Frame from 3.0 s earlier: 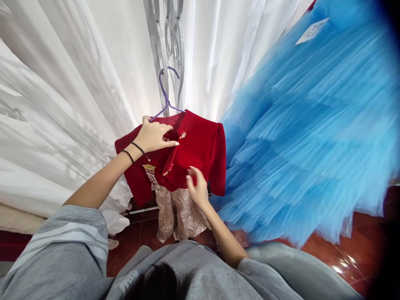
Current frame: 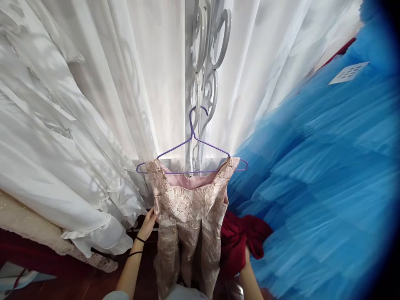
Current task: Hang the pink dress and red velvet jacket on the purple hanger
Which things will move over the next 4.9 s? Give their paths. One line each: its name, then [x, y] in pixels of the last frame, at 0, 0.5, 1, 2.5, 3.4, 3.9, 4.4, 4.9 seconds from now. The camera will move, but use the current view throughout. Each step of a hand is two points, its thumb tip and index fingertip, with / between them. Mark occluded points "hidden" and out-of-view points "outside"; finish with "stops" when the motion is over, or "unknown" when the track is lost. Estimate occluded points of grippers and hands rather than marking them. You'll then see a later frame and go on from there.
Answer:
pink brocade dress: [189, 217] [187, 214] [186, 225] hidden hidden [177, 223] stops
left hand: [157, 207]/[161, 207] [159, 207]/[161, 205] [144, 167]/[147, 158] unknown

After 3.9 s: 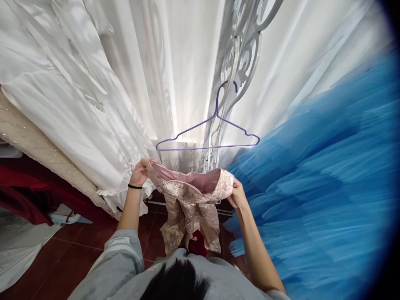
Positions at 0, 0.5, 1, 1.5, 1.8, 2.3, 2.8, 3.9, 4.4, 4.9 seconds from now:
pink brocade dress: [189, 200] [189, 196] [188, 198] [193, 199] [188, 201] [199, 198] [215, 193] [205, 192] [203, 191] [189, 190]
left hand: [148, 168]/[148, 161] [158, 148]/[154, 141] [162, 140]/[160, 132] [165, 138]/[162, 133] [159, 139]/[157, 135] [180, 142]/[177, 142] [177, 144]/[171, 149] [172, 176]/[169, 165] [182, 183]/[179, 185] [152, 154]/[153, 148]
right hand: [221, 187]/[222, 178] [231, 178]/[233, 171] [225, 180]/[227, 170] [236, 193]/[235, 181] [220, 196]/[218, 184] [255, 184]/[257, 179] [277, 156]/[277, 149] [241, 194]/[257, 179] [231, 211]/[240, 198] [252, 178]/[265, 161]

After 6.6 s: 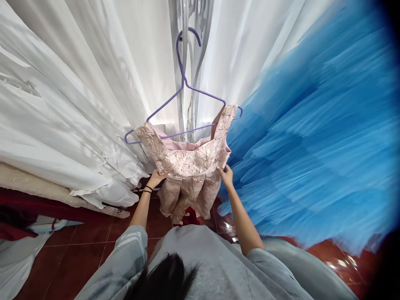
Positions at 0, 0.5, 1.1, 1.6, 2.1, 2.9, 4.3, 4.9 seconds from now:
red velvet jacket: [190, 217] [189, 210] [188, 202] [186, 201] [194, 190] [177, 190] hidden [147, 141]
pink brocade dress: [189, 171] [187, 166] [187, 166] [187, 166] [187, 166] [187, 166] [172, 175] [170, 185]

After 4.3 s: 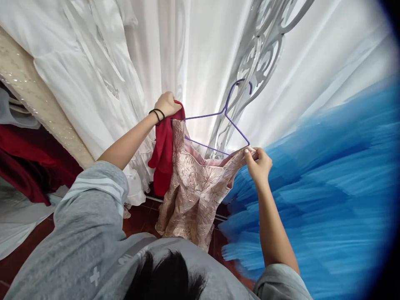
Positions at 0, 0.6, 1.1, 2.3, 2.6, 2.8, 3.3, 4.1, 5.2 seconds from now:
red velvet jacket: hidden [184, 150] [180, 153] [169, 165] [179, 162] [178, 162] [202, 164] [208, 163] [212, 159]
pink brocade dress: [197, 187] [193, 197] [203, 199] [219, 205] stops
purple hanger: [222, 121] [226, 122] [224, 121] [218, 123] [220, 122] [220, 124] [222, 124] [226, 113] [229, 111]
right hand: [246, 150]/[248, 153] [253, 148]/[257, 162] [250, 152]/[256, 163] unknown

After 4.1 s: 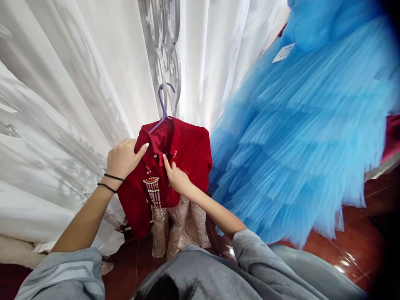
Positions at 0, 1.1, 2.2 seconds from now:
red velvet jacket: [169, 167] [174, 160] [175, 160]
right hand: [167, 175]/[163, 154] [215, 178]/[216, 176] [168, 170]/[164, 160]

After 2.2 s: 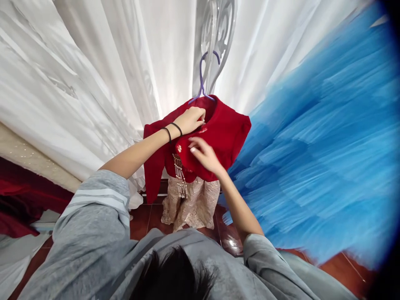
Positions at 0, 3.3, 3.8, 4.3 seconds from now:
left hand: [201, 122]/[202, 123] [169, 153]/[171, 148] [189, 146]/[177, 135] [143, 123]/[144, 122]

